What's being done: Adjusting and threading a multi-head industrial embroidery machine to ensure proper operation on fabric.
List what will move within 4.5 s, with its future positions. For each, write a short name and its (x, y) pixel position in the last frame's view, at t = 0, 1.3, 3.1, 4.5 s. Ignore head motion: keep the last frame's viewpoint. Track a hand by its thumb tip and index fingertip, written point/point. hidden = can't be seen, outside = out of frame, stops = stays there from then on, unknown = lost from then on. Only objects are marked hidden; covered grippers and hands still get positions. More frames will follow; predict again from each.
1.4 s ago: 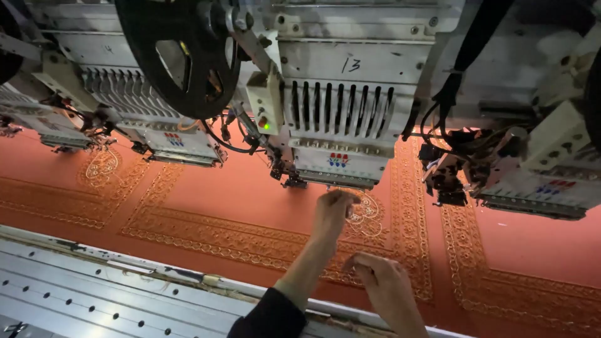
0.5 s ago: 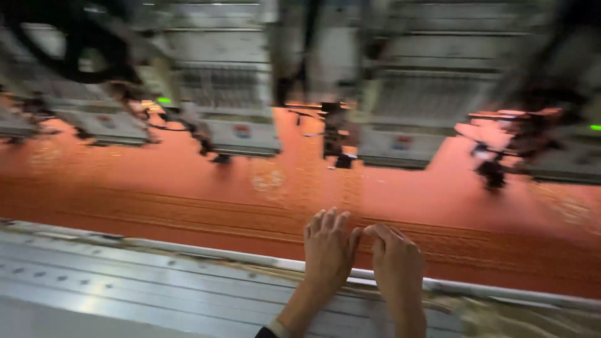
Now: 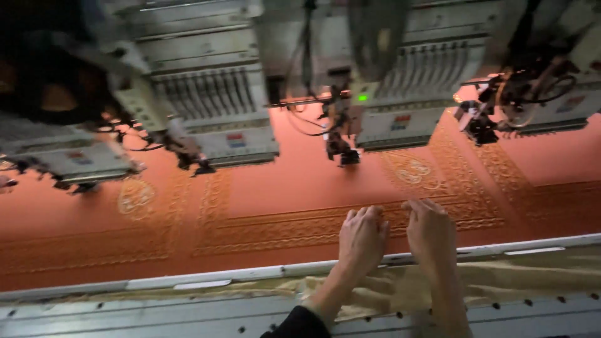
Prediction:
left hand: (387, 227)/(382, 214) (378, 172)/(392, 185) unknown
right hand: (416, 208)/(402, 208) (404, 209)/(388, 210) outside unknown

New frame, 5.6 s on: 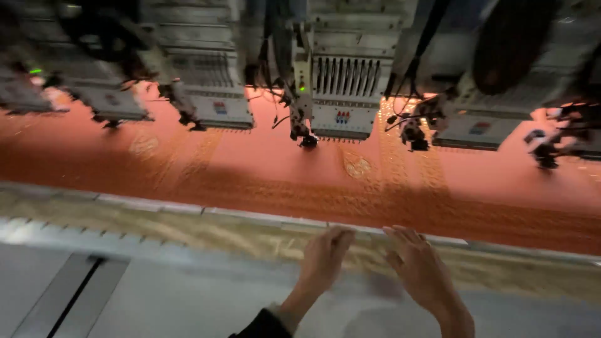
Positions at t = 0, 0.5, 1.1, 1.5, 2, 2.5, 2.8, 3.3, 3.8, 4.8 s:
thin pale embroidery thread: hidden (353, 162) (346, 155) (343, 170) (345, 152) (342, 146) (342, 147) (346, 194) (347, 152) (344, 154)
left hand: (352, 235)/(352, 247) (350, 153)/(353, 157) (345, 152)/(348, 157) (340, 162)/(344, 165) (344, 147)/(345, 150) (343, 142)/(345, 140) (336, 144)/(343, 146) (339, 180)/(342, 185) (336, 141)/(338, 140) (335, 133)/(334, 137)
right hand: (386, 253)/(387, 231) (354, 219)/(359, 226) (358, 215)/(359, 217) (361, 207)/(357, 204) (357, 207)/(355, 206) (356, 205)/(356, 204) (354, 205)/(352, 204) (342, 144)/(342, 139) (344, 142)/(343, 147) (338, 116)/(339, 116)

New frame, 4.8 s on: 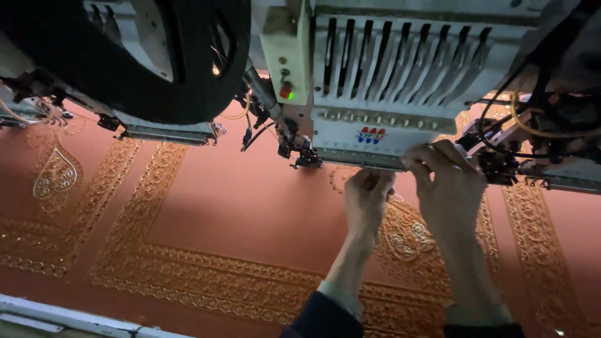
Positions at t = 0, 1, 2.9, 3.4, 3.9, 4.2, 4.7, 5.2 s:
thin pale embroidery thread: (397, 192) (402, 182) (396, 275) (444, 256) (444, 256) (444, 256) (400, 193) (414, 184)
left hand: (395, 175)/(394, 183) (393, 187)/(390, 185) (378, 309)/(380, 316) unknown
right hand: (408, 154)/(409, 152) (402, 186)/(400, 187) (406, 259)/(394, 238) unknown

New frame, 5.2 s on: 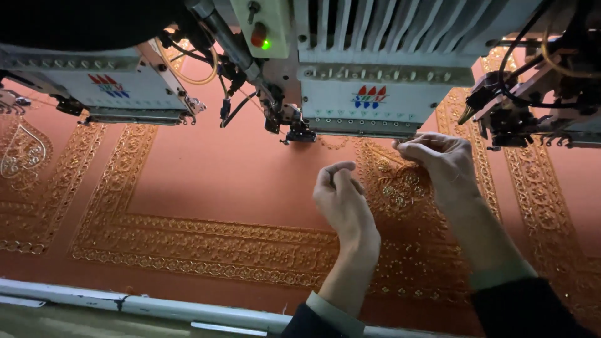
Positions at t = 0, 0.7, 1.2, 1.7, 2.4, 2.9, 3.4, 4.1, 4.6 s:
thin pale embroidery thread: (420, 142) (420, 142) (415, 141) (415, 141) (412, 142) (409, 145) (404, 143) (414, 140) (410, 141)
left hand: (346, 176)/(356, 166) (359, 185)/(371, 182) (361, 186)/(374, 176) (362, 184)/(374, 174) (365, 179)/(377, 170) (375, 156)/(383, 150) (391, 149)/(400, 148) (394, 142)/(400, 140) (377, 145)/(382, 155)
right hand: (398, 148)/(403, 150) (396, 151)/(403, 150) (396, 150)/(400, 150) (396, 146)/(397, 147) (394, 145)/(402, 149) (389, 142)/(397, 140) (394, 145)/(402, 137) (399, 144)/(398, 133) (396, 145)/(406, 135)

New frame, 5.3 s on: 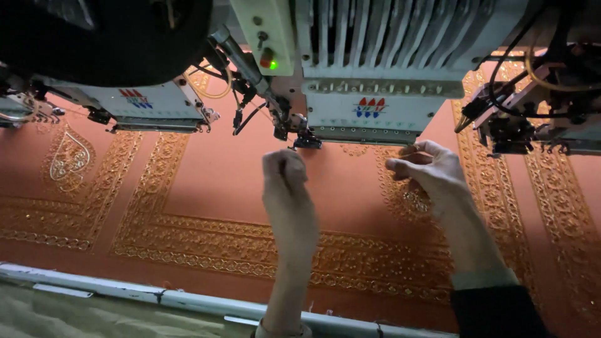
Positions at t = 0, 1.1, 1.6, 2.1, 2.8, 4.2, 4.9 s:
thin pale embroidery thread: (347, 160) (402, 197) hidden hidden hidden hidden hidden
left hand: (283, 162)/(297, 162) (386, 298)/(400, 303) (391, 312)/(396, 314) unknown
right hand: (389, 164)/(402, 155) (404, 142)/(392, 134) (445, 204)/(430, 178) outside/(572, 299) (523, 317)/(533, 277) outside outside

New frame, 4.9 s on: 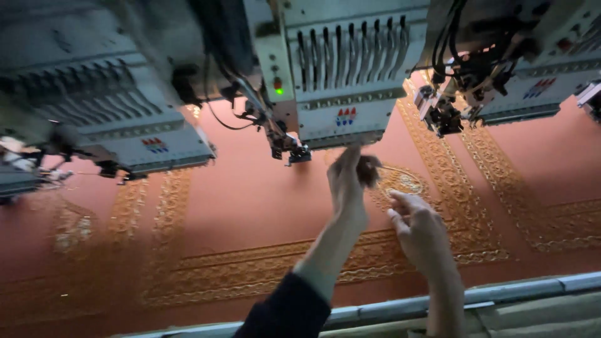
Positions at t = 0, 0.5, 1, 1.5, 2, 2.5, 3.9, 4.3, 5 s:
left hand: (361, 149)/(374, 150) outside unknown
right hand: (390, 213)/(390, 194) (392, 294)/(392, 267) unknown

